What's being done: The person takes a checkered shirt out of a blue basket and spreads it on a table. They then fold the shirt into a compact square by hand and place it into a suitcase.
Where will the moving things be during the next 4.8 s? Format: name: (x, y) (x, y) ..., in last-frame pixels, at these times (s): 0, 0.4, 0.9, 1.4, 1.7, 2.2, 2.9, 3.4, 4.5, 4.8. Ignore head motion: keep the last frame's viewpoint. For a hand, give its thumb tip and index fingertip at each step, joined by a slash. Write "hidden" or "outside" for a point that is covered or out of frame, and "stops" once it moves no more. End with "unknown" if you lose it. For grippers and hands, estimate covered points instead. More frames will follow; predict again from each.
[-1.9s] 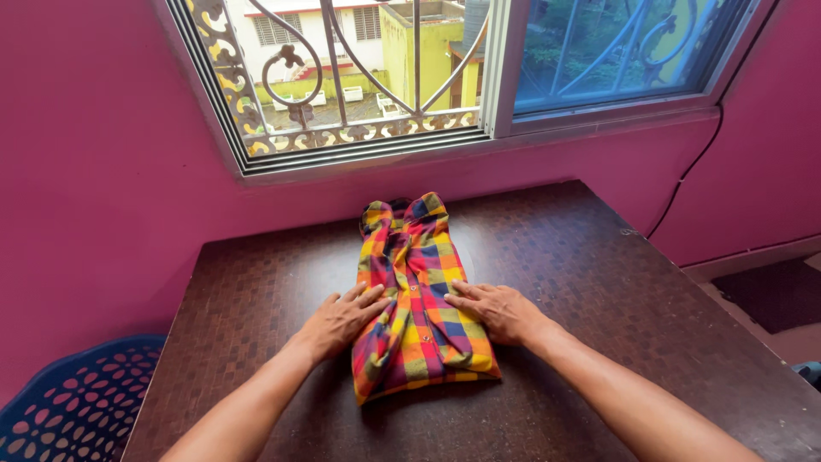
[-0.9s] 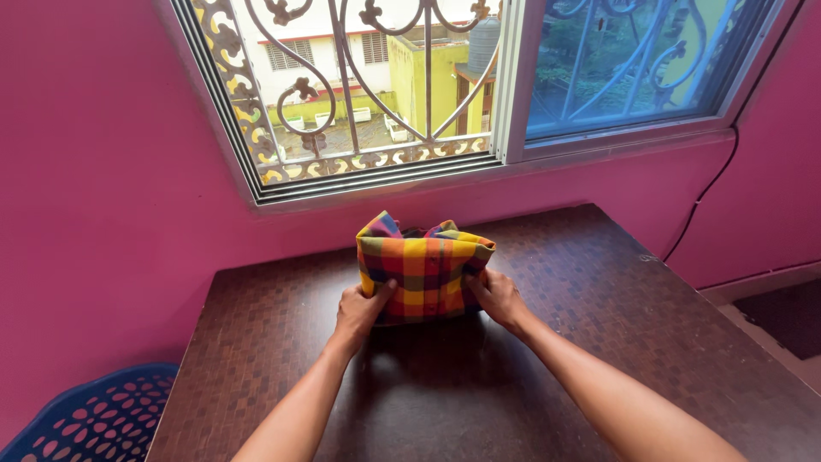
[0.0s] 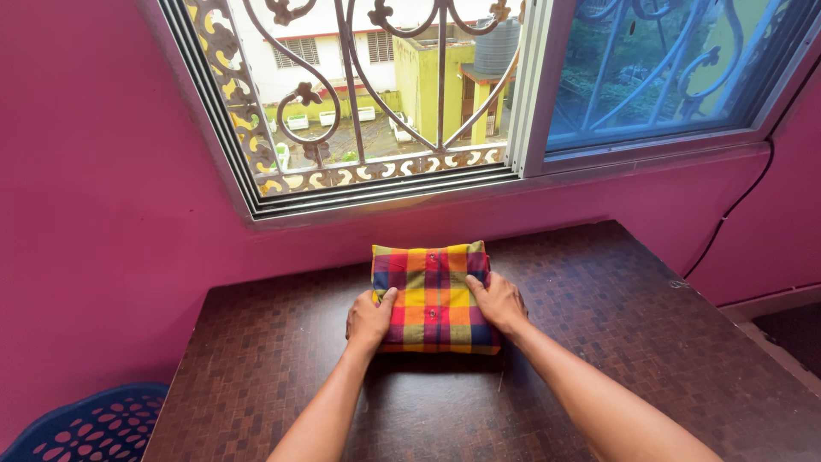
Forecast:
red and yellow checkered shirt: (432, 298) (429, 304) (432, 313) (436, 321) (437, 322) (430, 319) (429, 310) (436, 324) stops
left hand: (395, 289)/(383, 300) (395, 298)/(356, 266) (416, 299)/(401, 272) (421, 309)/(403, 281) (396, 304)/(373, 292) (392, 287)/(392, 280) (385, 340)/(397, 328) (402, 332)/(414, 318) (413, 319)/(394, 303) (412, 323)/(394, 293)
right hand: (468, 278)/(481, 285) (469, 279)/(488, 273) (454, 290)/(466, 272) (452, 299)/(468, 277) (462, 289)/(488, 261) (468, 288)/(472, 284) (503, 312)/(484, 312) (470, 314)/(472, 296) (461, 305)/(454, 288) (450, 319)/(456, 289)

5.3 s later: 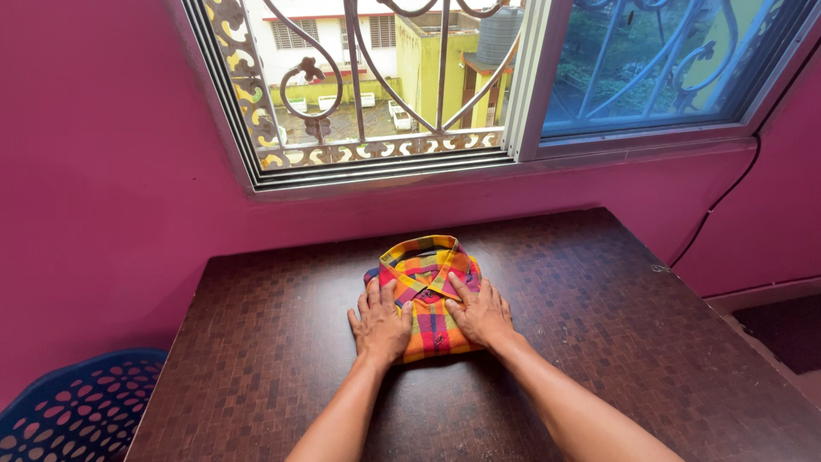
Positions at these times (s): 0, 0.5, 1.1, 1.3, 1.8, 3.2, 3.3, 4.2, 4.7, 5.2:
red and yellow checkered shirt: (428, 302) (434, 307) (450, 316) (463, 312) (532, 298) outside outside outside outside outside
left hand: (410, 305)/(391, 282) (417, 305)/(364, 283) (430, 309)/(389, 305) (445, 304)/(409, 302) (496, 289)/(481, 287) outside outside outside outside outside
right hand: (447, 303)/(452, 272) (463, 296)/(467, 274) (478, 303)/(497, 276) (497, 303)/(509, 274) (579, 291)/(589, 262) outside outside outside outside outside

